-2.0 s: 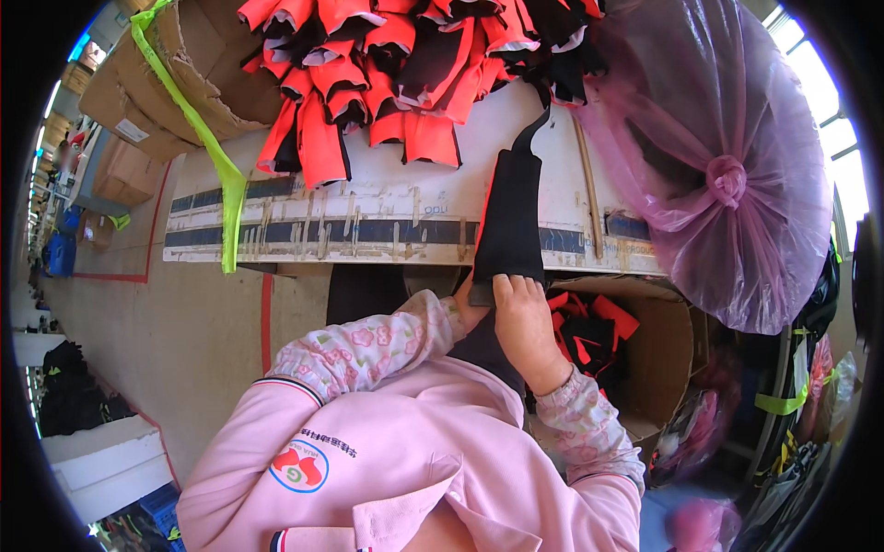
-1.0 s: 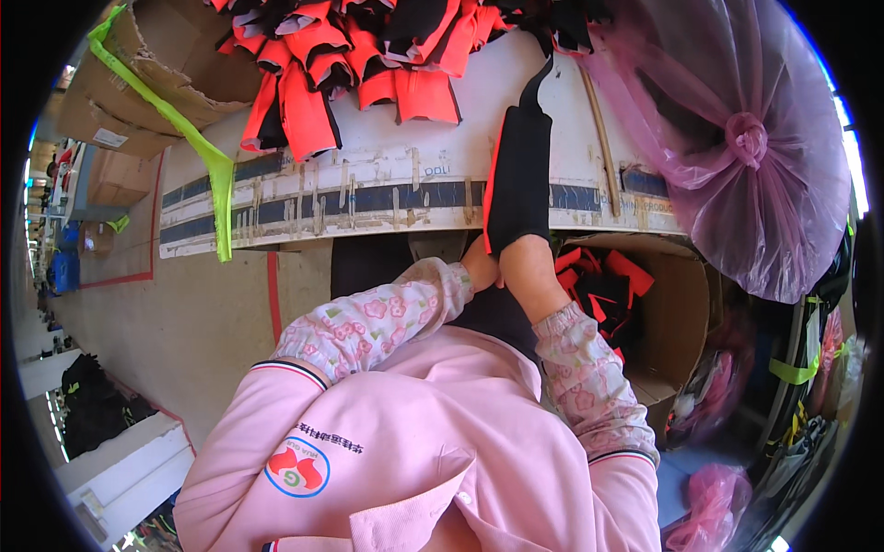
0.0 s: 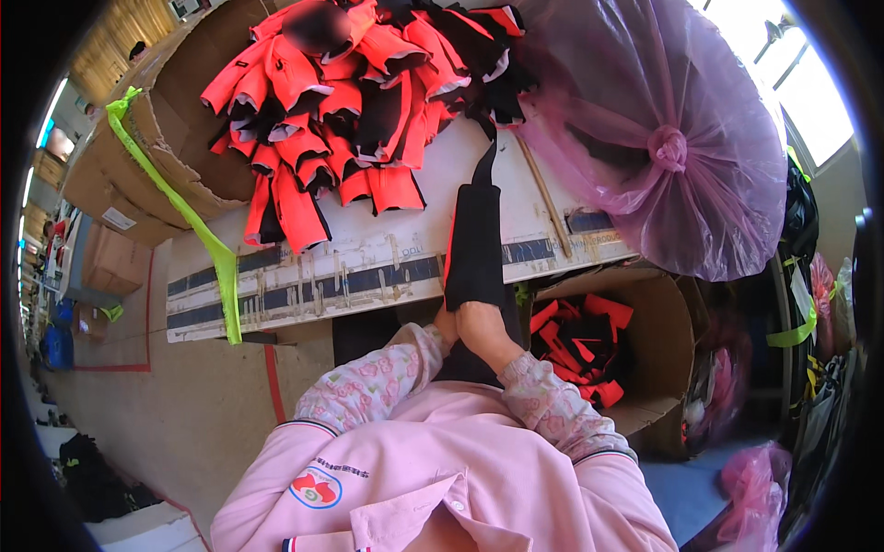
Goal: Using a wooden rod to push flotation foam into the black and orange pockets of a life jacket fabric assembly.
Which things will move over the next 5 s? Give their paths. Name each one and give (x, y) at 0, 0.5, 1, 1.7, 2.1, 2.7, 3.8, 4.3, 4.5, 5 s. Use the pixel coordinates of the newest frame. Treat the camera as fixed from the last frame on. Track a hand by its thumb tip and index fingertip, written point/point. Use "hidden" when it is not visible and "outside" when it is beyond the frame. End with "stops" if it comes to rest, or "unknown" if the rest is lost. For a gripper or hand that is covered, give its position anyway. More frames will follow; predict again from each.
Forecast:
black and orange fabric pocket with strap: (474, 244) (471, 243) (472, 240) (466, 241) (459, 236) (452, 255) (474, 251) (442, 213) (427, 194) (437, 193)
wooden rod: (544, 193) (544, 193) (544, 193) (544, 193) (544, 193) (544, 193) (544, 193) (553, 188) (546, 261) (539, 285)
left hand: (473, 305)/(472, 283) (475, 302)/(482, 311) (476, 293)/(485, 297) (457, 301)/(471, 299) (462, 296)/(468, 298) (465, 313)/(466, 317) (472, 231)/(476, 215) (397, 168)/(410, 164) (366, 155)/(383, 151) (375, 159)/(393, 153)
right hand: (460, 314)/(464, 320) (465, 321)/(467, 327) (516, 287)/(508, 269) (470, 304)/(465, 282) (463, 298)/(464, 270) (426, 226)/(447, 189) (566, 269)/(565, 265) (584, 241)/(586, 239) (594, 310)/(590, 323) (592, 338)/(586, 350)

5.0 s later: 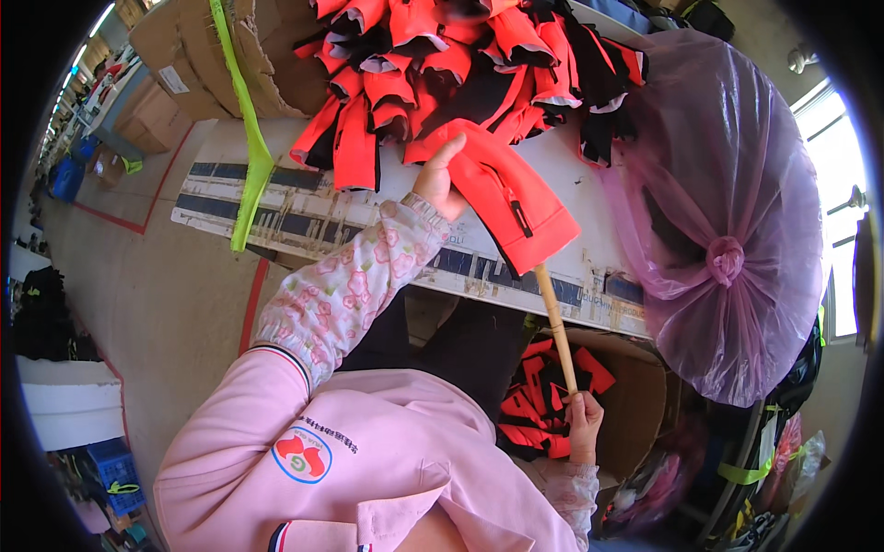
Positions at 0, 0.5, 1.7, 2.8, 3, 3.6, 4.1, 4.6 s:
black and orange fabric pocket with strap: (506, 196) (501, 207) (495, 218) (604, 361) (598, 365) (580, 378) (565, 387) (565, 387)
black and orange fabric pocket with strap: hidden hidden hidden hidden hidden (552, 180) (501, 272) (553, 289)
wooden rod: (555, 326) (537, 327) (544, 322) (698, 364) (648, 313) (606, 230) stops
left hand: (461, 135)/(480, 137) (464, 146)/(481, 145) (477, 175)/(480, 156) (593, 364)/(607, 340) (538, 234)/(534, 229) (530, 240)/(534, 224) (487, 345)/(494, 337) (503, 315)/(511, 293)
right hand: (579, 396)/(567, 404) (571, 388)/(562, 398) (551, 368)/(541, 375) (666, 427)/(649, 428) (648, 384)/(640, 383) (546, 267)/(578, 225) (516, 340)/(522, 299) (541, 344)/(563, 304)

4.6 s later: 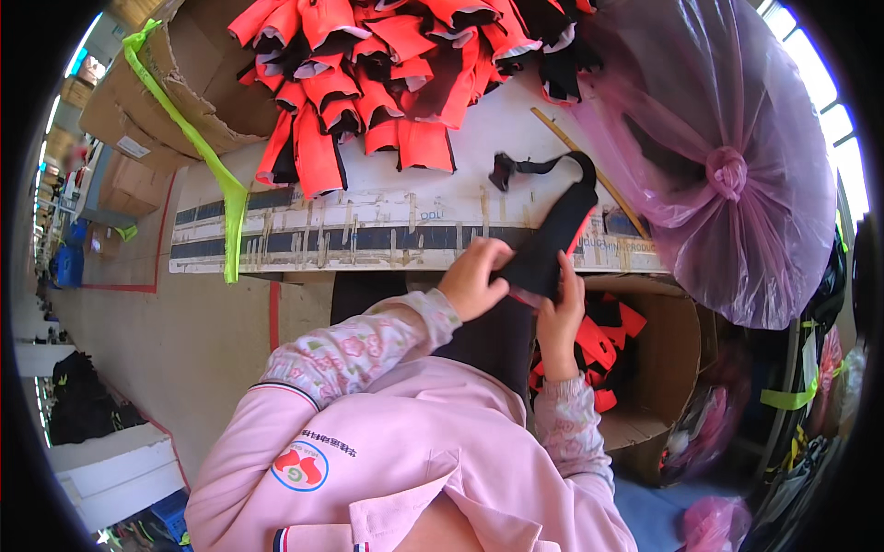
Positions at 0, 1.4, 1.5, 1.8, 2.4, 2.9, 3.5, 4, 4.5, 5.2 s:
black and orange fabric pocket with strap: (551, 243) (494, 224) (493, 224) (493, 225) (497, 243) (501, 238) (510, 230) (514, 234) (518, 239) (519, 231)
wooden rod: (594, 168) (594, 168) (594, 168) (594, 168) (594, 168) (594, 168) (597, 163) (548, 362) (526, 317) (528, 338)
left hand: (504, 281)/(507, 256) (477, 269)/(489, 274) (478, 268)/(491, 273) (487, 273)/(497, 272) (486, 279)/(498, 276) (494, 275)/(507, 275) (500, 282)/(510, 277) (505, 280)/(518, 279) (517, 299)/(522, 296) (516, 288)/(522, 285)
right hand: (551, 303)/(565, 257) (504, 284)/(505, 246) (504, 284)/(505, 246) (502, 278)/(511, 242) (480, 213)/(512, 177) (490, 211)/(513, 175) (633, 236)/(635, 233) (574, 430)/(565, 442) (528, 336)/(524, 353) (529, 383)/(513, 393)

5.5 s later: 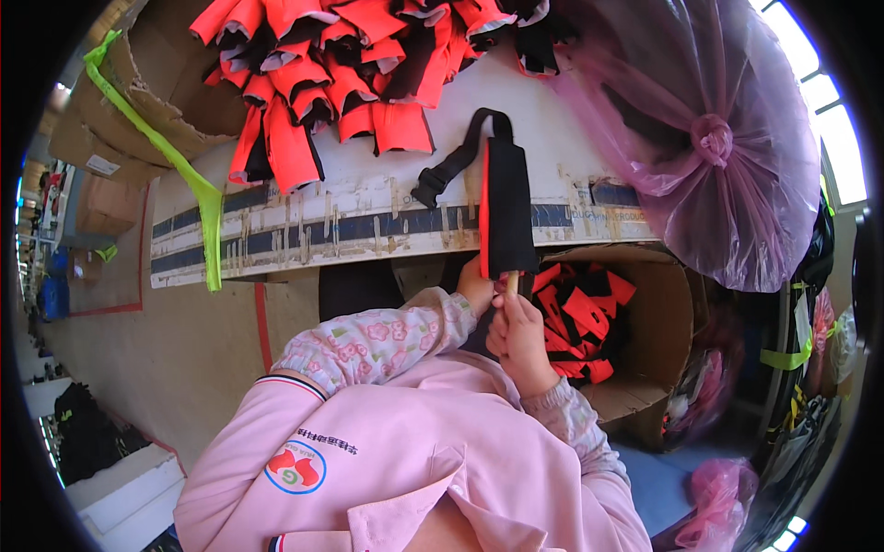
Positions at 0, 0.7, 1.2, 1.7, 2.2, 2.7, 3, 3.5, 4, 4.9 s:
black and orange fabric pocket with strap: (506, 207) (497, 165) (489, 169) (488, 165) (503, 161) (504, 188) (502, 202) (499, 200) (498, 197) (490, 195)
wooden rod: (512, 283) (582, 208) (581, 137) stops
dark gray foam piece: hidden hidden (633, 125) (622, 181) (540, 255) hidden hidden hidden hidden hidden
left hand: (504, 259)/(512, 259) (485, 212)/(496, 212) (486, 220)/(495, 223) (485, 216)/(495, 213) (506, 210)/(517, 209) (514, 253)/(518, 234) (505, 268)/(507, 247) (503, 271)/(508, 264) (489, 255)/(499, 246) (484, 264)/(493, 262)
right hand: (514, 298)/(501, 308) (595, 290)/(600, 284) (648, 136)/(641, 140) (666, 237)/(675, 234) (565, 305)/(554, 288) (513, 249)/(513, 252) (496, 282)/(500, 281) (487, 288)/(491, 285) (475, 262)/(480, 269) (497, 268)/(483, 244)

